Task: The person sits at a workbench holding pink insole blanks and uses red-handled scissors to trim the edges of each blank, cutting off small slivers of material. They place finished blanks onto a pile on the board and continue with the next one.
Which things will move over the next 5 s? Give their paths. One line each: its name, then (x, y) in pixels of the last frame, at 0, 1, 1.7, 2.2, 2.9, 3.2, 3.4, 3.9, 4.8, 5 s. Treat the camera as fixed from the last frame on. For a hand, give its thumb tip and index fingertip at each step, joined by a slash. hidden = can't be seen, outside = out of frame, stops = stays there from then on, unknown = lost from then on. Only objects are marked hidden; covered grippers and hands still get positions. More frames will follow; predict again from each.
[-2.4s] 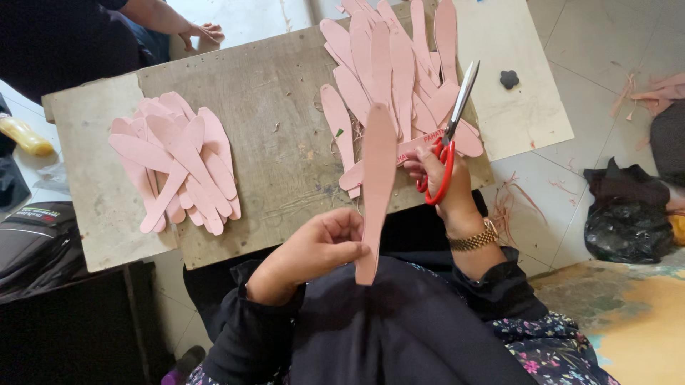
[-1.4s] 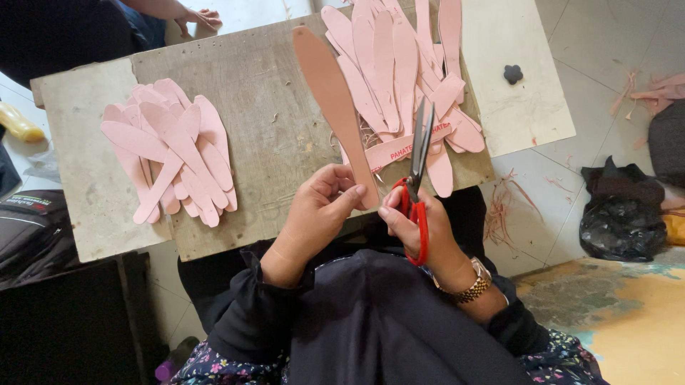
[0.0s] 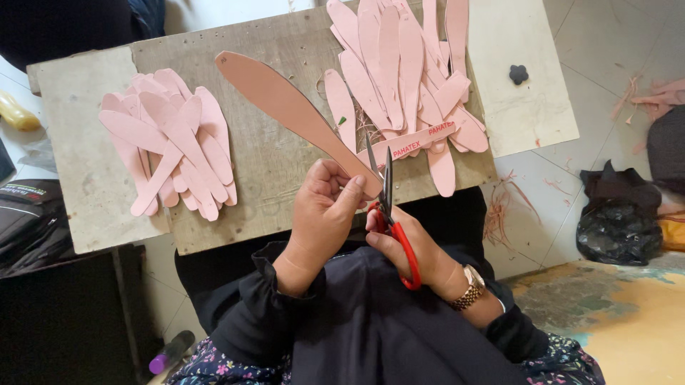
pink insole blank: (300, 118) (291, 122) (300, 111) (306, 112) (306, 123) (313, 132) (317, 132) (319, 128) (316, 132) (327, 138)
left hand: (360, 179)/(356, 172) (359, 179)/(353, 175) (354, 180)/(349, 176) (353, 183)/(347, 179) (341, 175)/(345, 180) (346, 178)/(349, 182) (349, 181)/(354, 182) (349, 181)/(352, 182) (349, 178)/(353, 181) (354, 185)/(359, 185)
right hand: (369, 238)/(370, 227) (372, 229)/(376, 232) (375, 238)/(381, 241) (374, 238)/(382, 244) (377, 239)/(386, 247) (378, 251)/(386, 246) (377, 256)/(382, 245) (376, 245)/(383, 247) (371, 239)/(386, 238) (372, 244)/(381, 234)

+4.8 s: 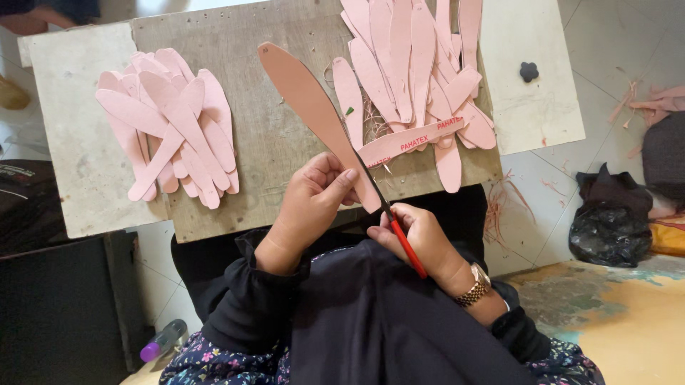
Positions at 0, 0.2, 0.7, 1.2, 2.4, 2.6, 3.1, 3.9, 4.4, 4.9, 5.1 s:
pink insole blank: (322, 122) (332, 128) (340, 132) (339, 134) (342, 147) (342, 147) (342, 148) (343, 164) (339, 158) stops
left hand: (353, 170)/(357, 173) (358, 177)/(363, 178) (365, 182)/(370, 184) (365, 182)/(369, 184) (366, 187)/(369, 190) (366, 188)/(369, 190) (365, 188)/(369, 187) (351, 179)/(358, 179) (350, 175)/(354, 176) (346, 174)/(349, 176) (345, 173)/(350, 174)
right hand: (372, 233)/(387, 232) (373, 237)/(382, 228) (380, 238)/(384, 229) (382, 230)/(388, 236) (380, 229)/(372, 230) (381, 230)/(387, 238) (383, 228)/(392, 239) (377, 240)/(385, 238) (377, 235)/(386, 240) (373, 229)/(383, 240) (373, 229)/(381, 237)

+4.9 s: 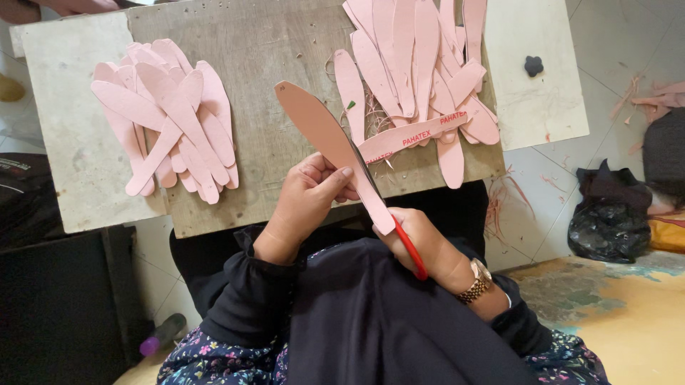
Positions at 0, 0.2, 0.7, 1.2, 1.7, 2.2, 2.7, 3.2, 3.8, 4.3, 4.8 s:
pink insole blank: (339, 152) (340, 153) (346, 164) (345, 164) (345, 165) (353, 180) (351, 177) (357, 184) (356, 182) (362, 195) (362, 193)
left hand: (347, 169)/(349, 171) (345, 168)/(350, 169) (354, 180)/(359, 178) (354, 179)/(359, 179) (349, 173)/(354, 172) (351, 175)/(357, 177) (349, 174)/(354, 176) (355, 179)/(363, 182) (354, 178)/(360, 179) (352, 173)/(358, 170) (351, 173)/(358, 170)
right hand: (374, 225)/(384, 236) (373, 225)/(381, 233) (377, 229)/(387, 236) (378, 227)/(391, 239) (376, 229)/(387, 237) (374, 233)/(382, 236) (376, 229)/(384, 232) (374, 229)/(373, 221) (378, 226)/(384, 233) (377, 231)/(377, 229) (379, 228)/(382, 235)

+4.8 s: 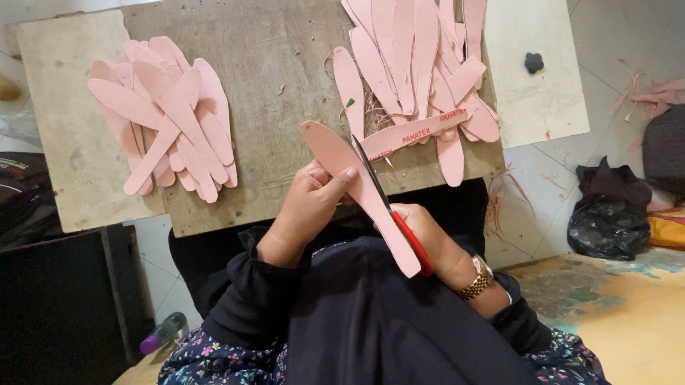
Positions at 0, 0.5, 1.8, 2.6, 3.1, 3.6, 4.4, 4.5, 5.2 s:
red-handled scissors: (387, 203) (388, 201) (382, 203) (383, 202) (374, 190) (367, 183) (362, 184) (363, 184) (387, 135)
pink insole blank: (362, 191) (369, 199) (361, 204) (368, 211) (358, 199) (357, 204) (351, 204) (350, 203) (334, 185)
left hand: (351, 171)/(357, 168) (358, 176)/(364, 174) (341, 168)/(348, 165) (349, 172)/(355, 164) (333, 156)/(346, 153) (330, 157)/(342, 152) (327, 159)/(337, 154) (326, 159)/(337, 152) (323, 152)/(330, 148)
right hand: (379, 226)/(381, 233) (377, 228)/(377, 223) (377, 225)/(376, 229) (376, 220)/(381, 233) (367, 208)/(365, 211) (355, 207)/(355, 207) (353, 203)/(357, 216) (354, 203)/(357, 214) (364, 160)/(359, 165)

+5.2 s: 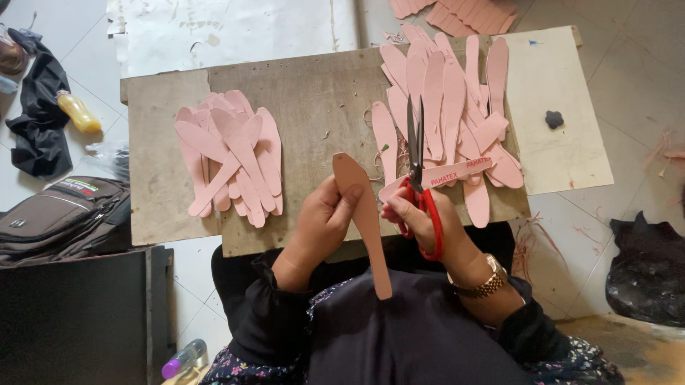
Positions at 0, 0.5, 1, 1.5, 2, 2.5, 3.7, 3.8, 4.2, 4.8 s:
red-handled scissors: (416, 178) (436, 108) (439, 172) (386, 219) (383, 220) (387, 218) (393, 217) (389, 221) (406, 209) (403, 209)
pink insole blank: (366, 219) (375, 176) (334, 190) (350, 198) (353, 202) (354, 198) (364, 202) (360, 209) (348, 215) (245, 173)
left hand: (358, 189)/(364, 186) (375, 223)/(368, 200) (288, 173)/(283, 169) (338, 185)/(344, 178) (342, 188)/(348, 183) (352, 195)/(354, 192) (363, 203)/(365, 200) (357, 200)/(359, 193) (321, 186)/(328, 182) (221, 130)/(229, 132)
right hand: (395, 199)/(390, 203) (398, 135)/(405, 133) (411, 207)/(417, 208) (373, 258)/(366, 245) (368, 261)/(367, 257) (373, 260)/(367, 248) (377, 246)/(372, 239) (378, 251)/(370, 239) (389, 239)/(392, 235) (389, 236)/(392, 242)

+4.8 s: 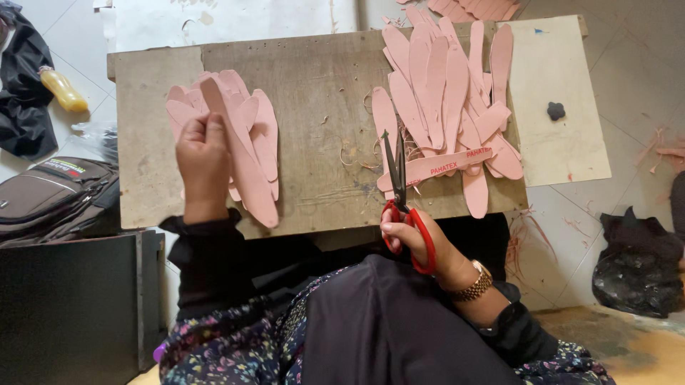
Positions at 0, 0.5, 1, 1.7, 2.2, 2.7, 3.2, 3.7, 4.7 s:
red-handled scissors: (400, 198) (397, 198) (437, 184) (478, 177) (432, 179) (420, 182) (398, 194) (382, 209) (383, 207)
pink insole blank: (240, 156) (213, 116) (216, 126) stops
pink insole blank with red PAHATEX print: (441, 165) (441, 165) (441, 165) (404, 179) (375, 189) (337, 148) (313, 120) (282, 142) (281, 148)
left hand: (215, 111)/(223, 114) (192, 144)/(209, 134) (399, 181)/(391, 160) (333, 169)/(337, 171) (323, 170)/(312, 135) (340, 172)/(342, 168) (342, 177)/(341, 159) (343, 178)/(339, 169) (345, 180)/(338, 170)
right hand: (386, 225)/(388, 230) (382, 226)/(385, 232) (413, 200)/(409, 210) (467, 177)/(435, 189) (394, 210)/(409, 200) (383, 211)/(397, 203) (377, 223)/(380, 218) (363, 239)/(363, 223) (369, 231)/(367, 226)

